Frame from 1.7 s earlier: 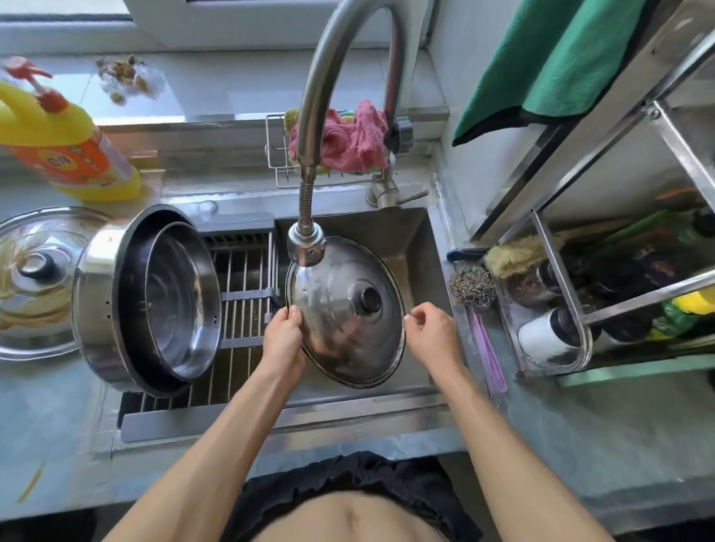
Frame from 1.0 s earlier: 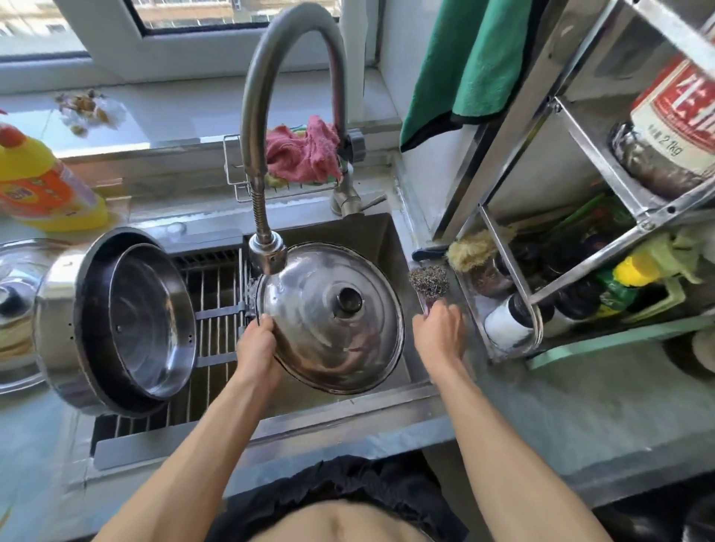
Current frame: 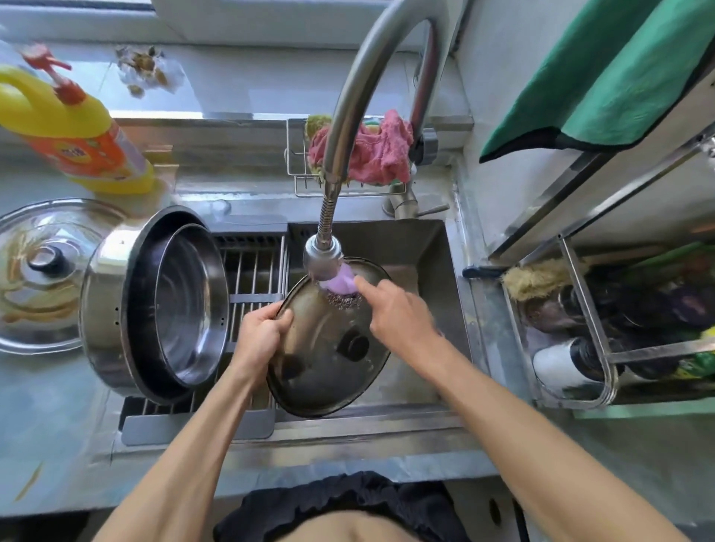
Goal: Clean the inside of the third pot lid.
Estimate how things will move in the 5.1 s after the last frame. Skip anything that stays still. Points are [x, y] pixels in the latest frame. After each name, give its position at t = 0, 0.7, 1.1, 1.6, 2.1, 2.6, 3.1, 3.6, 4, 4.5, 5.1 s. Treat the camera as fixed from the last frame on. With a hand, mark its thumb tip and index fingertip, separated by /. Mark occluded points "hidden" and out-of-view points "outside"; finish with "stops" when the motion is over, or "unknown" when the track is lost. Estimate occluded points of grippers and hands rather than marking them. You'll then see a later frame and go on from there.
steel pot lid with black knob: [330, 339] [314, 305] [329, 314] [339, 316] [344, 324] [345, 313] [303, 315] [299, 317] [318, 318] [351, 326] [365, 332]
purple-handled steel wool scrubber: [343, 283] [395, 327] [329, 337] [414, 326] [396, 301] [383, 284] [340, 303] [344, 303] [360, 311] [433, 292] [473, 311]
left hand: [291, 315]/[305, 309] [264, 308]/[262, 303] [290, 309]/[299, 303] [281, 333]/[287, 328] [285, 329]/[286, 323] [290, 332]/[297, 326] [261, 298]/[269, 322] [253, 301]/[262, 324] [260, 319]/[271, 316] [335, 322]/[342, 329] [359, 366]/[375, 352]
right hand: [382, 305]/[352, 274] [417, 351]/[401, 335] [371, 366]/[340, 326] [422, 350]/[420, 352] [380, 312]/[385, 323] [353, 304]/[378, 296] [358, 314]/[359, 313] [376, 314]/[370, 326] [380, 326]/[372, 341] [418, 293]/[422, 317] [435, 323]/[445, 330]

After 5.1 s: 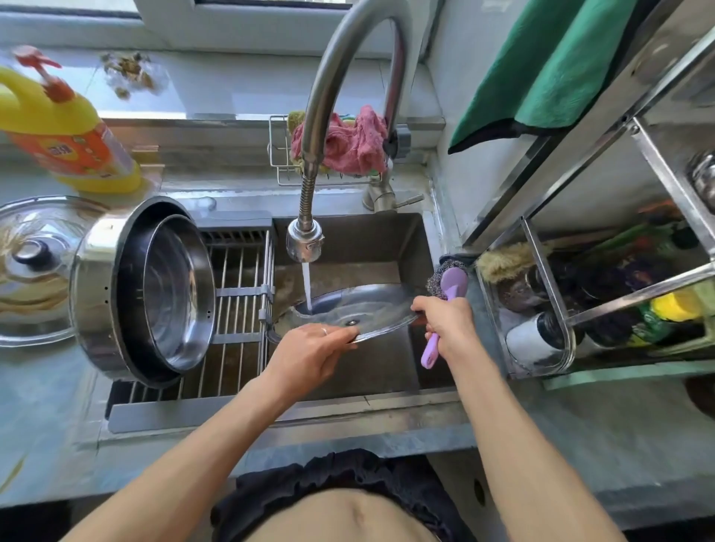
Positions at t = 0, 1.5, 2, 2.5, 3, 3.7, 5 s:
steel pot lid with black knob: [349, 314] [295, 277] [308, 296] [341, 310] [320, 306] [313, 306] [342, 298]
purple-handled steel wool scrubber: [449, 291] [327, 319] [351, 300] [306, 284] [375, 321] [345, 336] [424, 288]
left hand: [344, 346]/[358, 331] [255, 292]/[253, 278] [254, 297]/[261, 293] [277, 297]/[294, 297] [271, 305]/[271, 300] [252, 297]/[262, 299] [283, 315]/[280, 303]
right hand: [414, 304]/[424, 311] [348, 333]/[340, 336] [374, 323]/[361, 303] [331, 304]/[320, 287] [402, 328]/[395, 322] [377, 339]/[371, 345] [406, 319]/[413, 316]

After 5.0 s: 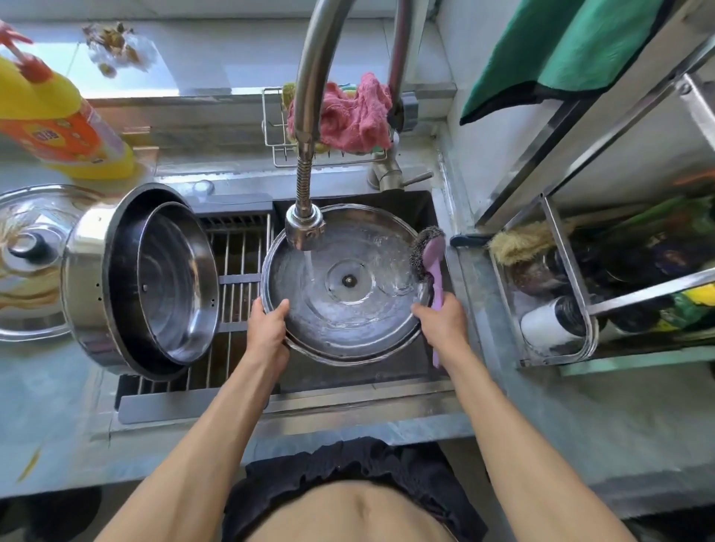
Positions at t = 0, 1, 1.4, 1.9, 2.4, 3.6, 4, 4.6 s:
steel pot lid with black knob: [347, 284] [322, 285] [354, 289] [375, 277] [351, 275] [366, 286] [351, 302] [342, 287]
purple-handled steel wool scrubber: [433, 272] [406, 291] [441, 270] [461, 266] [440, 281] [450, 248] [423, 224] [404, 250]
left hand: [288, 303]/[284, 291] [265, 283]/[262, 277] [290, 295]/[289, 296] [311, 311]/[315, 303] [286, 305]/[283, 289] [362, 319]/[353, 291] [316, 278]/[329, 287] [276, 295]/[286, 291]
right hand: [415, 305]/[423, 302] [381, 323]/[388, 326] [424, 304]/[432, 302] [435, 299]/[445, 292] [417, 311]/[424, 307] [428, 281]/[430, 276] [411, 244]/[405, 260] [392, 280]/[393, 287]

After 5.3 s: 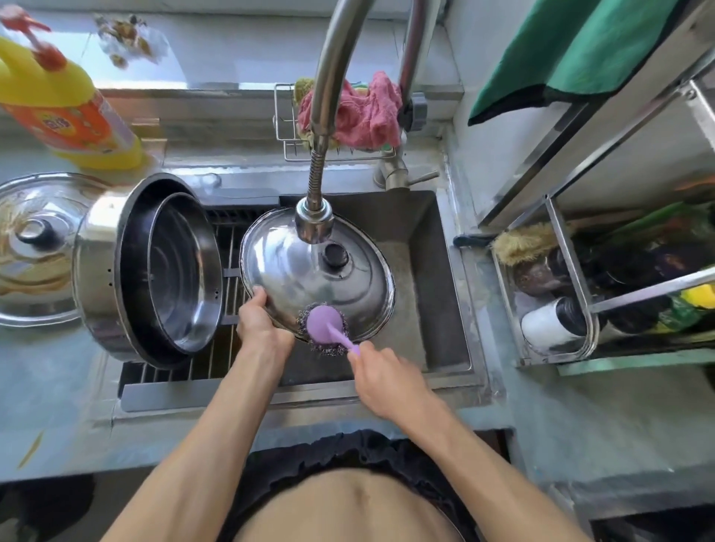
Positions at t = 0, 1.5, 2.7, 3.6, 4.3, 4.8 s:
steel pot lid with black knob: [317, 277] [342, 295] [332, 291] [283, 280] [342, 291] [337, 286]
purple-handled steel wool scrubber: [330, 330] [379, 222] [361, 248] [331, 263] [401, 261] [410, 264]
left hand: [269, 287]/[275, 282] [292, 272]/[302, 273] [280, 282]/[293, 278] [250, 276]/[261, 277] [283, 300]/[284, 300] [275, 293]/[277, 286]
right hand: [354, 351]/[365, 356] [400, 241]/[402, 251] [381, 265]/[387, 273] [356, 279]/[346, 295] [409, 279]/[406, 301] [419, 285]/[416, 307]

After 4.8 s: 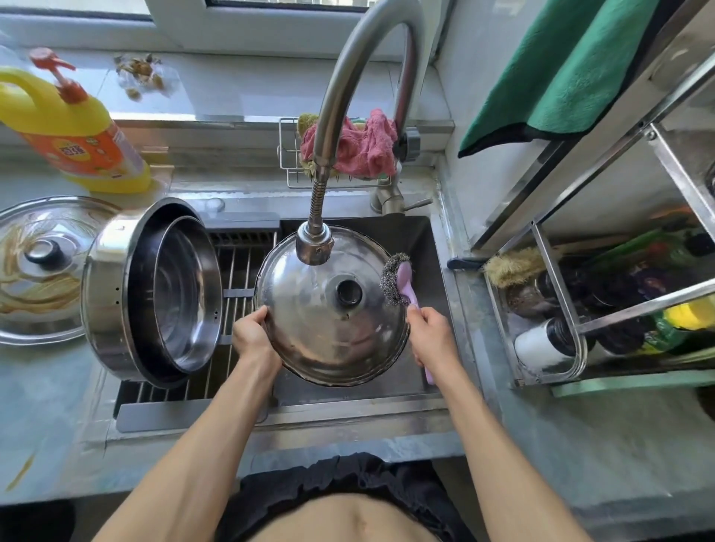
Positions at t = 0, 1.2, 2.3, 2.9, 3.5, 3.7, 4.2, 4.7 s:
steel pot lid with black knob: [333, 306] [373, 312] [325, 307] [332, 286] [375, 319] [366, 317] [342, 319] [344, 304]
purple-handled steel wool scrubber: [403, 285] [444, 277] [414, 307] [433, 286] [462, 283] [455, 280] [424, 281] [423, 289]
left hand: [273, 313]/[275, 306] [348, 320]/[352, 324] [271, 335]/[296, 328] [278, 348]/[290, 336] [307, 361]/[328, 344] [337, 347]/[341, 340] [294, 312]/[304, 310] [281, 305]/[291, 301]
right hand: [412, 305]/[409, 327] [430, 279]/[428, 305] [395, 335]/[408, 332] [400, 318]/[409, 311] [427, 316]/[446, 312] [422, 302]/[429, 312] [421, 300]/[416, 316] [425, 309]/[421, 321]

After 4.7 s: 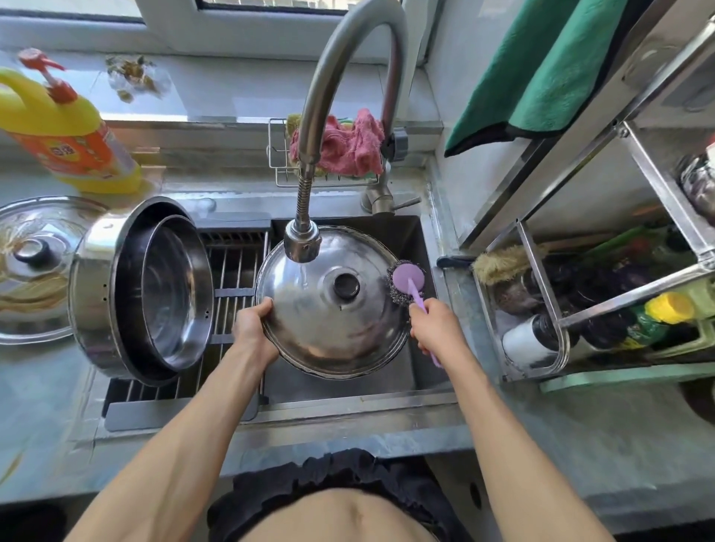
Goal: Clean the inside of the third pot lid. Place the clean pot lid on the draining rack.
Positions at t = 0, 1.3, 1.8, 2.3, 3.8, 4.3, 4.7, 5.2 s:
steel pot lid with black knob: [334, 302] [340, 308] [324, 315] [325, 317] [372, 311] [372, 304] [358, 307] [356, 303]
purple-handled steel wool scrubber: [411, 286] [362, 184] [380, 259] [387, 323] [481, 312] [500, 318] stops
metal faucet lever: [407, 203] [410, 188] [407, 193] stops
left hand: [272, 303]/[281, 299] [298, 283]/[301, 278] [294, 289]/[293, 283] [292, 305]/[294, 300] [368, 292]/[373, 296] [340, 293]/[346, 302] [317, 324]/[316, 314] [291, 332]/[304, 329]
right hand: [413, 305]/[410, 318] [368, 204]/[377, 210] [403, 292]/[383, 273] [406, 336]/[396, 322] [475, 333]/[470, 335] [434, 330]/[432, 329] [394, 340]/[397, 352] [405, 326]/[404, 319]

